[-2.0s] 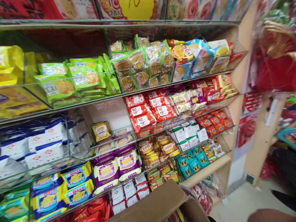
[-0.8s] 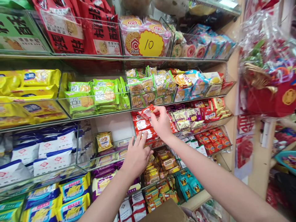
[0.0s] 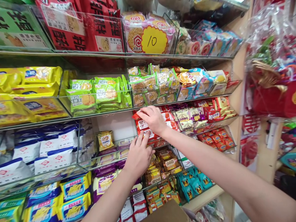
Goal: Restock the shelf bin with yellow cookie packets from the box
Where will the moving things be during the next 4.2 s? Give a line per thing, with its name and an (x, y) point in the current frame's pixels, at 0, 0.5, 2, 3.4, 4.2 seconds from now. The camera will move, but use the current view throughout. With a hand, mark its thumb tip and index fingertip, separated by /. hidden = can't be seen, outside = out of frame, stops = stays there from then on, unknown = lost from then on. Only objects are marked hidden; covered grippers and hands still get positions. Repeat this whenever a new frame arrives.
left hand: (153, 150)/(149, 152) (154, 149)/(150, 151) (154, 151)/(150, 153) (151, 155)/(147, 158) (129, 175)/(131, 169)
right hand: (142, 117)/(137, 113) (143, 116)/(139, 113) (144, 118)/(139, 112) (147, 129)/(147, 116) (147, 175)/(142, 183)

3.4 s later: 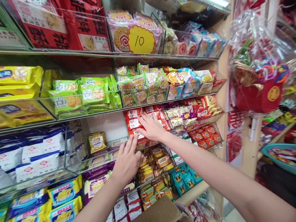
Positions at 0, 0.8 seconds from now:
left hand: (142, 154)/(138, 158) (118, 176)/(121, 170)
right hand: (137, 129)/(138, 116) (136, 174)/(132, 183)

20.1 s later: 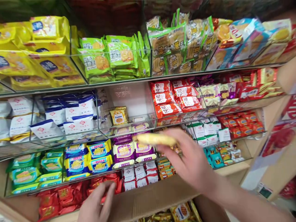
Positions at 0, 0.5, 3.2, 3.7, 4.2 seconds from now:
yellow cookie packet: (155, 140) (118, 121) (119, 118) stops
yellow cookie packet: hidden hidden (178, 221) outside (153, 143)
right hand: (163, 149)/(159, 140) (120, 120)/(117, 116) (185, 197)/(185, 204) (184, 195)/(187, 210) (163, 155)/(158, 143)

